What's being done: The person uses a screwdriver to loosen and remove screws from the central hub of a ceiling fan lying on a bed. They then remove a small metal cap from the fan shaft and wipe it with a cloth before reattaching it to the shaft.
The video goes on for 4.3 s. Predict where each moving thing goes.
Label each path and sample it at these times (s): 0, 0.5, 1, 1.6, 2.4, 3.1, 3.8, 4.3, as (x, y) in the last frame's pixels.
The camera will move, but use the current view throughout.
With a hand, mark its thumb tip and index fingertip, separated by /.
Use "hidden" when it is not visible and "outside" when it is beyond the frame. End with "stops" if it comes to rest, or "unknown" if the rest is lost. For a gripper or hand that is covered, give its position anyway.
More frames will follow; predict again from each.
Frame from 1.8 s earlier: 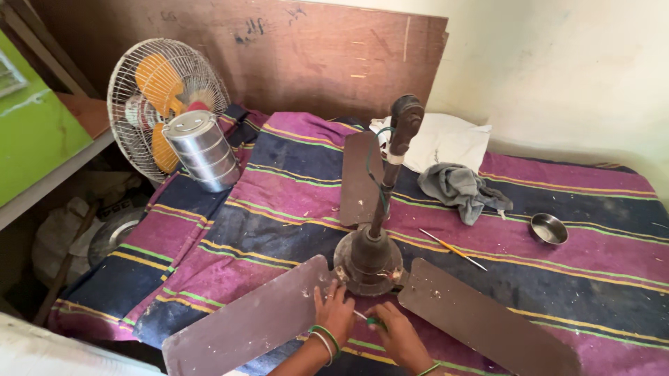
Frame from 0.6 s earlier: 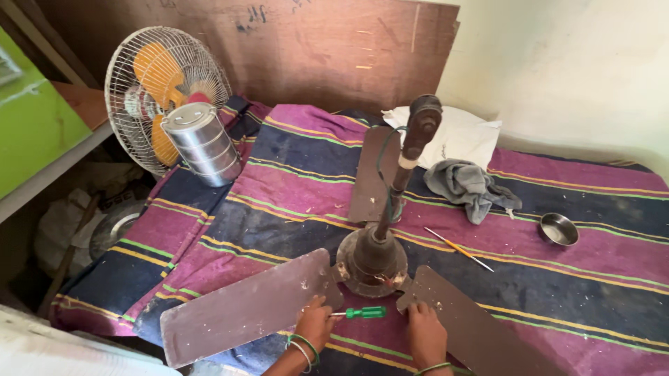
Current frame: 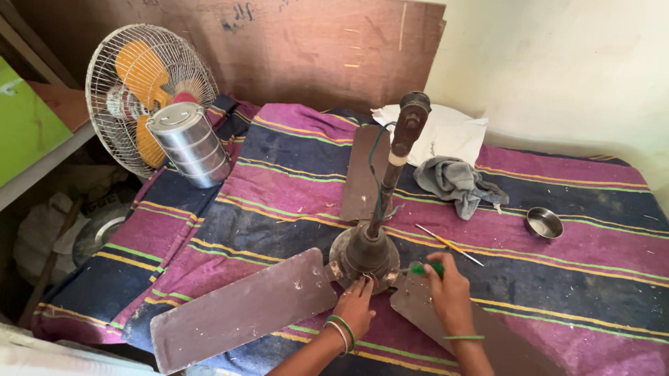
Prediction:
green-handled screwdriver: (420, 269) (406, 269) (404, 271) (403, 274) (408, 274) hidden hidden hidden
left hand: (373, 315)/(370, 281) (360, 321)/(366, 291) (359, 321)/(366, 292) (376, 315)/(375, 289) (393, 302)/(390, 276) (390, 309)/(388, 277) (391, 314)/(389, 273) (391, 317)/(387, 272)
right hand: (426, 267)/(432, 261) (408, 266)/(413, 258) (405, 268)/(410, 260) (406, 267)/(417, 262) (419, 275)/(418, 271) (396, 265)/(402, 261) (407, 271)/(408, 270) (402, 255)/(404, 253)

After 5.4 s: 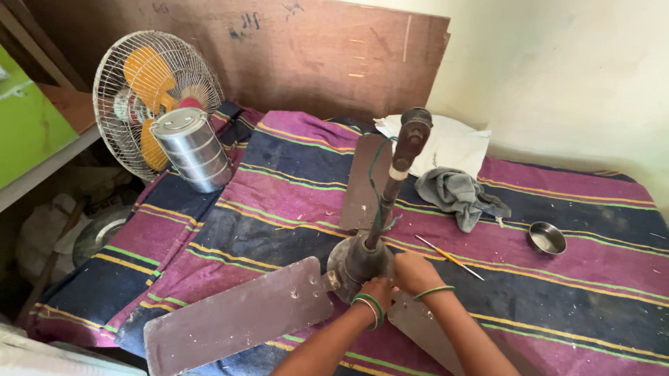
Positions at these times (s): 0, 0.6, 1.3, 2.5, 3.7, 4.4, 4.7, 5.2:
green-handled screwdriver: hidden hidden (398, 351) (374, 332) (278, 293) (290, 275) (299, 274) (322, 283)
left hand: (392, 291)/(390, 287) (395, 292)/(393, 292) (279, 273)/(266, 274) (324, 282)/(322, 268) (328, 293)/(330, 282) (336, 288)/(332, 282) (314, 284)/(311, 252) (315, 292)/(313, 252)
right hand: (396, 280)/(400, 275) (399, 287)/(406, 282) (406, 320)/(403, 328) (397, 328)/(396, 337) (358, 306)/(364, 297) (366, 318)/(366, 313) (357, 314)/(352, 308) (368, 331)/(365, 320)

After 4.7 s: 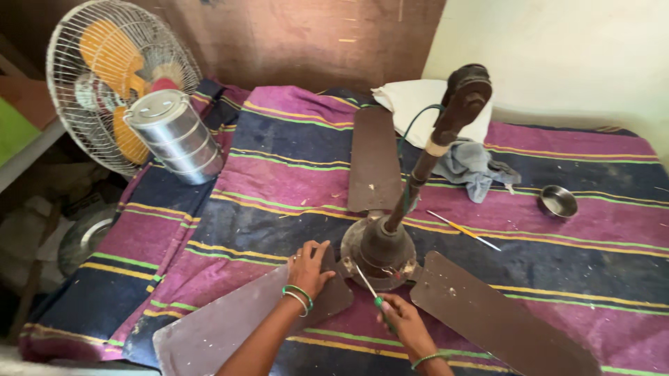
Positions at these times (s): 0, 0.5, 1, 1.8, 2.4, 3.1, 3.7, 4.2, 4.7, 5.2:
left hand: (332, 275)/(327, 242) (334, 283)/(327, 241) (337, 291)/(325, 240) stops
right hand: (382, 302)/(375, 296) (392, 317)/(388, 306) (365, 291)/(369, 282) (352, 274)/(353, 272) (347, 274)/(351, 266) (352, 277)/(355, 271) (346, 273)/(351, 272) (352, 272)/(349, 260) (351, 274)/(353, 267) (343, 275)/(350, 272)

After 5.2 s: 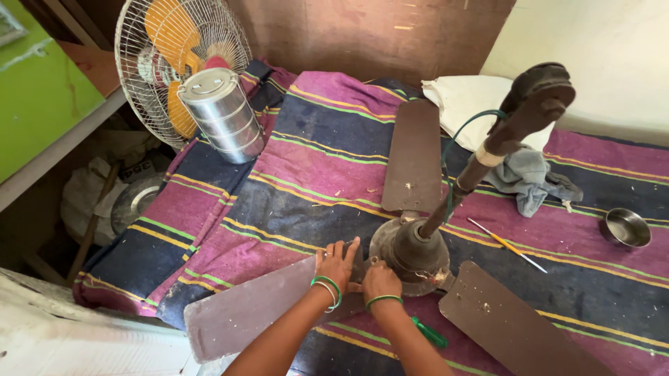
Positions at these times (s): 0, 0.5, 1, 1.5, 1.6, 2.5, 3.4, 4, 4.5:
left hand: (360, 290)/(356, 236) (363, 292)/(357, 238) (362, 292)/(356, 237) (361, 291)/(357, 240) (362, 287)/(355, 253) (347, 353)/(344, 345) (352, 308)/(361, 280) (352, 311)/(362, 283) (354, 306)/(363, 281)
right hand: (370, 275)/(377, 273) (381, 273)/(380, 265) (377, 273)/(378, 269) (402, 302)/(407, 297) (413, 318)/(416, 314) (461, 366)/(448, 350) (443, 325)/(454, 296) (464, 332)/(454, 303) (471, 332)/(458, 305)

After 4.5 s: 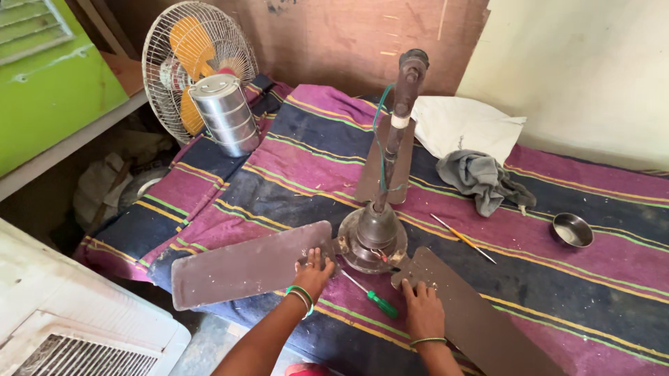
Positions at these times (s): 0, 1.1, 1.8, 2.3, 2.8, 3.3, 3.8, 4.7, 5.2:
left hand: (319, 280)/(328, 259) (331, 270)/(329, 252) (337, 261)/(330, 248) (332, 270)/(331, 257) (332, 270)/(330, 259) (340, 263)/(332, 248) (331, 272)/(327, 264) (354, 305)/(359, 294) (356, 298)/(365, 281)
right hand: (414, 302)/(405, 279) (402, 306)/(423, 264) (377, 291)/(376, 274) (374, 311)/(368, 299) (382, 288)/(379, 282) (403, 258)/(398, 249) (394, 268)/(387, 258) (390, 329)/(389, 307) (399, 298)/(403, 280)

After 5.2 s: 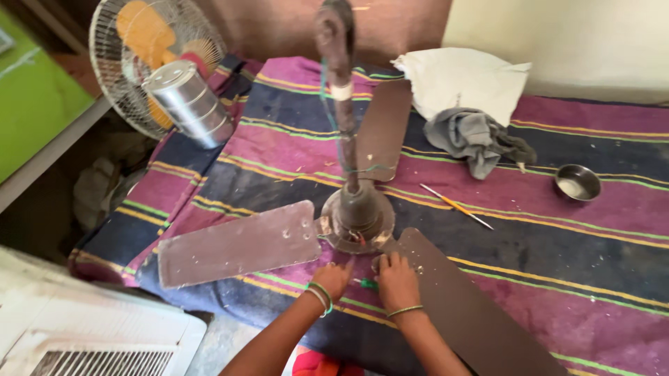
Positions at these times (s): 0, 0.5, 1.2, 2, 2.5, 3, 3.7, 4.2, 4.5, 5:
brown ceiling fan with downrod: (356, 209) (356, 209) (333, 202) (327, 204) (321, 204) (321, 202) (326, 201) stops
left hand: (342, 276)/(350, 259) (326, 208)/(327, 203) (340, 96)/(324, 96) (342, 101)/(324, 92) (342, 101)/(327, 85) (339, 76)/(340, 73) (335, 73)/(334, 71) (298, 40)/(312, 28) (319, 23)/(320, 12) (322, 20)/(323, 15)
right hand: (378, 275)/(382, 257) (381, 273)/(377, 257) (376, 263)/(374, 253) (319, 41)/(343, 33) (323, 58)/outside (328, 55)/outside (334, 27)/(356, 27) (362, 10)/(362, 24) (362, 7)/(360, 15) outside/(358, 9)

